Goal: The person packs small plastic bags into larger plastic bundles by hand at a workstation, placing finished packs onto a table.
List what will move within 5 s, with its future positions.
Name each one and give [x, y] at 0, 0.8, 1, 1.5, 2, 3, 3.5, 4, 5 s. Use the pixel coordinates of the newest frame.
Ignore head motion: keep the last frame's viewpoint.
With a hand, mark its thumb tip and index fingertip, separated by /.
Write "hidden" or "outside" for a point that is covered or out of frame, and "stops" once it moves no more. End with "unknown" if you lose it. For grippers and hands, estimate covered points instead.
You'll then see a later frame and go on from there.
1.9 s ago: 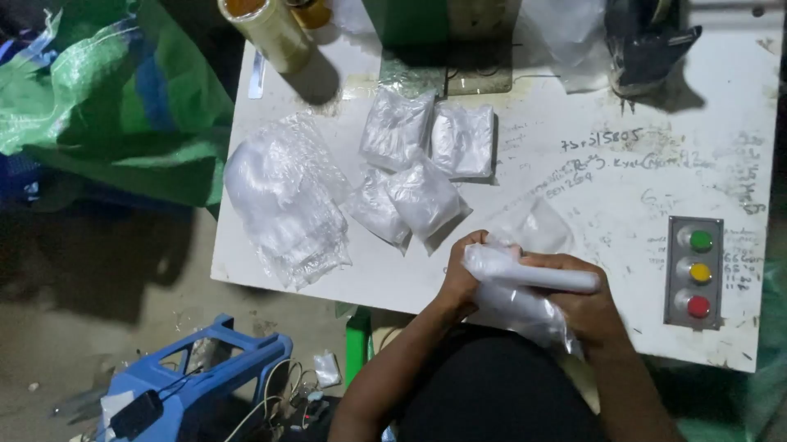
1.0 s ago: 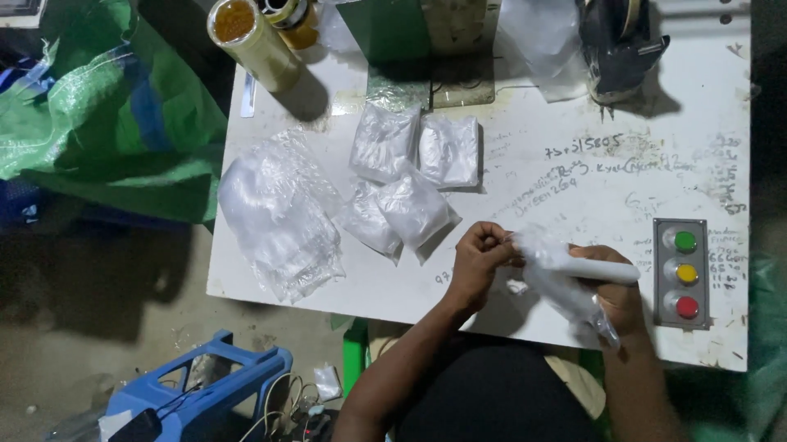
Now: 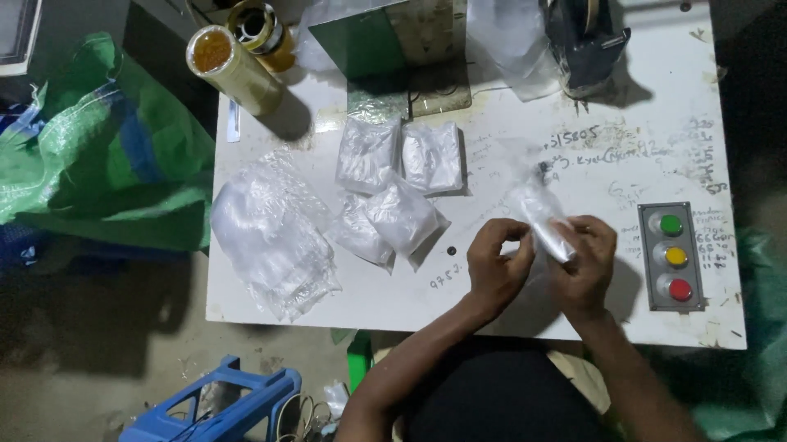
folded bundle of clear plastic bags: [541, 219] [512, 235] [514, 234] [511, 233] [511, 233] [498, 223] [571, 216] stops
small pack of clear plastic bags: hidden hidden hidden [297, 30] [319, 24] [304, 138] [514, 282] [510, 300] [476, 271]
bundle of clear plastic bags: [514, 43] [514, 43] [514, 43] [514, 43] [502, 25] [538, 110] stops
left hand: [526, 230]/[527, 231] [535, 241]/[543, 212] [541, 242]/[538, 205] [322, 83]/[325, 105] outside/[318, 3] [304, 148]/[291, 142] [497, 249]/[490, 252] [487, 279]/[488, 269] [478, 289]/[466, 272]
right hand: [548, 236]/[554, 225] [562, 235]/[540, 230] [574, 228]/[564, 209] [583, 95]/[569, 102] outside/[535, 7] [485, 261]/[474, 235] [534, 265]/[530, 263] [511, 287]/[509, 277] [479, 286]/[487, 271]

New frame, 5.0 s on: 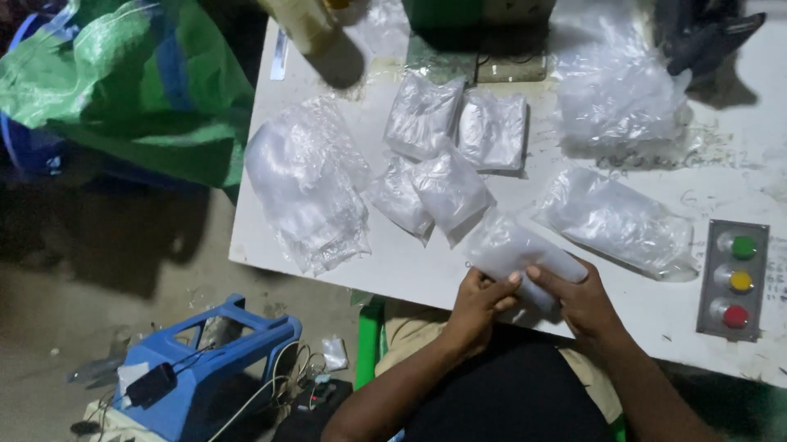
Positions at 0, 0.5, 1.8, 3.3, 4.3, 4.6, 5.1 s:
small pack of clear plastic bags: [523, 258] [543, 247] [586, 270] [565, 223] [548, 284] [545, 275] [532, 295]
clear plastic wrapper bag: hidden hidden [525, 260] [556, 221] hidden hidden hidden
left hand: [518, 276]/[503, 257] [420, 218]/[404, 193] [504, 248]/[506, 253] [574, 302]/[580, 293] [517, 246]/[519, 249] [540, 262]/[536, 229] [529, 274]/[516, 272]
right hand: [520, 274]/[530, 259] [546, 256]/[561, 222] [587, 304]/[584, 265] [584, 248]/[564, 248] [544, 299]/[555, 315] [551, 263]/[557, 238] [542, 277]/[546, 277]

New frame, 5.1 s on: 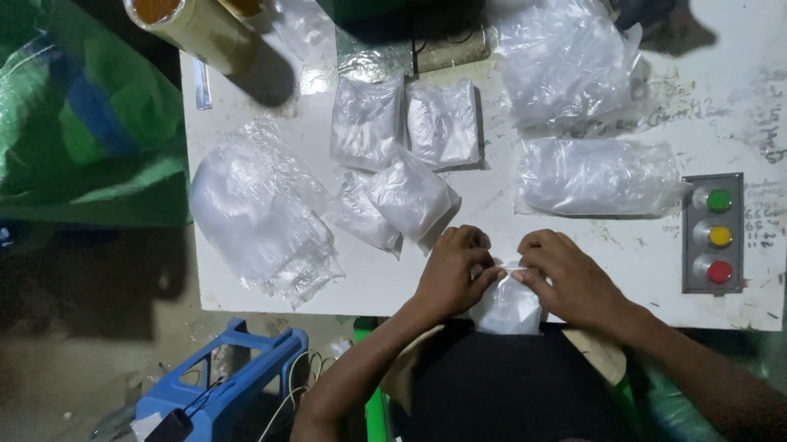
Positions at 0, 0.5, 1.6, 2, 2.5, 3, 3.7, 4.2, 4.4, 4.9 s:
small pack of clear plastic bags: [507, 298] [464, 256] [471, 232] [519, 228] [426, 218] [477, 227] [418, 221] [386, 202] stops
bundle of clear plastic bags: [568, 68] [568, 68] [568, 68] [568, 68] [568, 68] [568, 68] [568, 68] [543, 70] [541, 75] [518, 254]
left hand: [502, 271]/[489, 270] [452, 261]/[450, 262] [480, 247]/[471, 240] [522, 236]/[521, 240] [441, 239]/[439, 236] [491, 250]/[496, 252] [398, 205]/[398, 206] [386, 235]/[377, 214] [407, 247]/[398, 226] [518, 233]/[481, 221]
right hand: [516, 272]/[521, 269] outside [730, 22]/[730, 14] [528, 229]/[543, 249] [541, 240]/[525, 229] [506, 241]/[519, 253] [535, 207]/[540, 194] [530, 70]/[599, 3] [536, 81]/[588, 29] [522, 219]/[519, 223]

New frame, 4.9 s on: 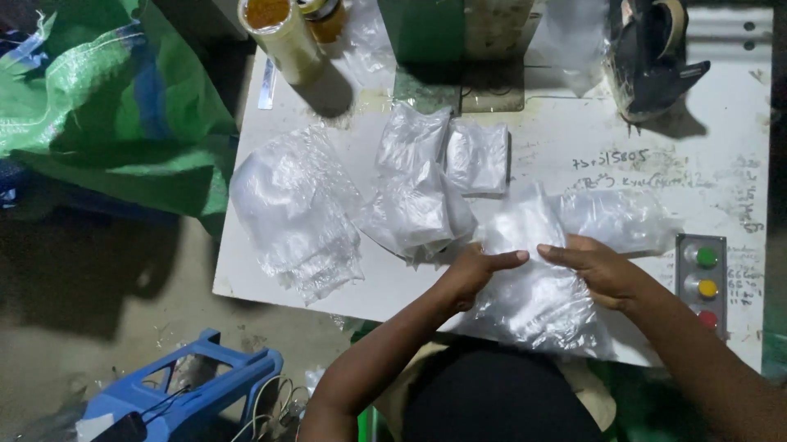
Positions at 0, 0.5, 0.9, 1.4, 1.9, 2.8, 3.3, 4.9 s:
bundle of clear plastic bags: [535, 273] [526, 285] [520, 276] [528, 263] [554, 260] [640, 298] [595, 288] [640, 278]
clear plastic wrapper bag: hidden hidden hidden hidden [310, 235] [547, 274] [539, 261] [548, 247]
left hand: [543, 246]/[500, 243] [487, 304]/[503, 289] [499, 266]/[488, 238] [523, 265]/[515, 248] [341, 238]/[332, 233] [502, 236]/[541, 265] [521, 252]/[520, 256] [517, 257]/[515, 245]
right hand: [539, 244]/[534, 249] [535, 311]/[535, 284] [505, 314]/[505, 279] [538, 284]/[546, 267] [558, 271]/[574, 252] [658, 326]/[668, 306] [607, 307]/[614, 273] [667, 268]/[620, 236]

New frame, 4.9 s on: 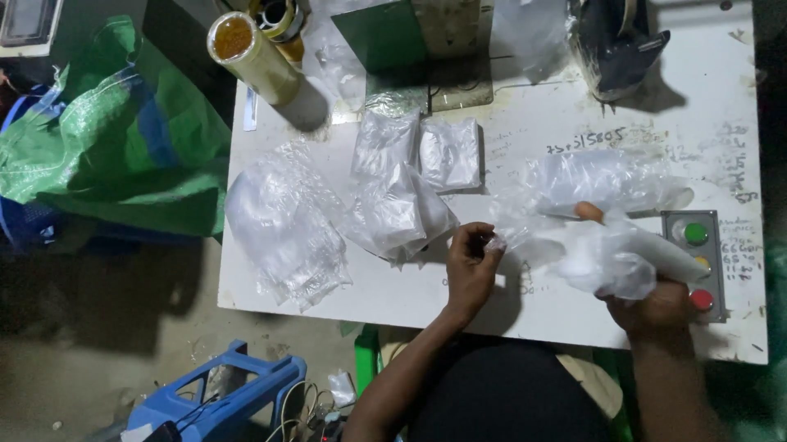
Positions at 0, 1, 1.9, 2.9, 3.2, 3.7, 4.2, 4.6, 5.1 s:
small pack of clear plastic bags: [400, 214] [400, 214] [400, 214] [400, 214] [400, 211] [414, 179] [419, 175] [440, 247] [781, 399]
bundle of clear plastic bags: [621, 258] [557, 261] [527, 226] [538, 173] stops
square white plastic bag pack: [385, 144] [385, 144] [385, 144] [385, 144] [385, 144] [385, 144] [394, 134] [439, 201] outside
square white plastic bag pack: [450, 155] [450, 155] [450, 155] [450, 155] [450, 155] [450, 148] [431, 149] [449, 217] outside
square white plastic bag pack: hidden hidden hidden hidden [391, 197] [417, 191] [421, 188] [447, 263] [766, 395]
square white plastic bag pack: [362, 226] [362, 226] [362, 226] [377, 227] [381, 227] [413, 205] [412, 195] [428, 263] [741, 388]
clear plastic wrapper bag: [526, 233] [535, 247] [525, 206] hidden hidden hidden hidden hidden hidden
left hand: [497, 247]/[493, 235] [502, 243]/[500, 259] [554, 261]/[558, 258] [395, 234]/[379, 223] [371, 230]/[355, 236] [416, 201]/[379, 180] [417, 166]/[382, 157] [439, 228]/[427, 209] [501, 233]/[489, 212]
right hand: [644, 246]/[597, 216] [568, 273]/[559, 252] [546, 251]/[548, 244] [574, 207]/[571, 201] [389, 213]/[426, 185] [415, 199]/[427, 180] [409, 177]/[444, 142] [444, 242]/[450, 214] [615, 312]/[623, 288]

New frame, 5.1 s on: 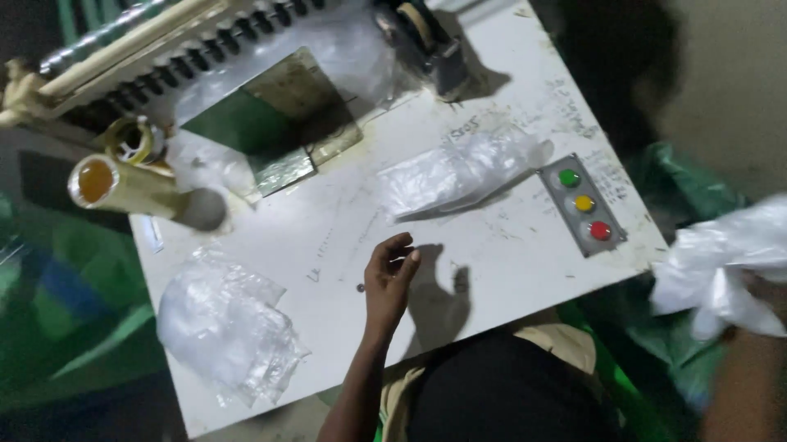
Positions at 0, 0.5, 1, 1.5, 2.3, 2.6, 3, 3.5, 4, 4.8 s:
folded bundle of clear plastic bags: [492, 157] [492, 157] [410, 157] [314, 131] stops
bundle of clear plastic bags: [424, 184] [424, 184] [396, 200] [316, 177] stops
loose stack of clear plastic bags: hidden [208, 154] [208, 154] [194, 135] [177, 204] [348, 274] [419, 262] [419, 272] [460, 252] [395, 247]
loose stack of clear plastic bags: hidden [352, 65] [352, 65] [358, 62] [409, 123] [440, 145] stops
left hand: [418, 252]/[404, 236] [327, 231]/[320, 221] [383, 199]/[359, 192] [113, 146]/[200, 164] [182, 222]/[171, 229] [323, 282]/[312, 251] [321, 291]/[374, 269] [401, 278]/[397, 276] [323, 299]/[327, 300] [384, 262]/[383, 265]
right hand: [565, 266]/[561, 241] [538, 177]/[548, 147] [408, 186]/[419, 166] [361, 30]/[389, 53] [454, 150]/[413, 130] [440, 261]/[410, 192] [454, 229]/[455, 242] [393, 284]/[409, 263] [451, 261]/[455, 246] [399, 255]/[404, 244]

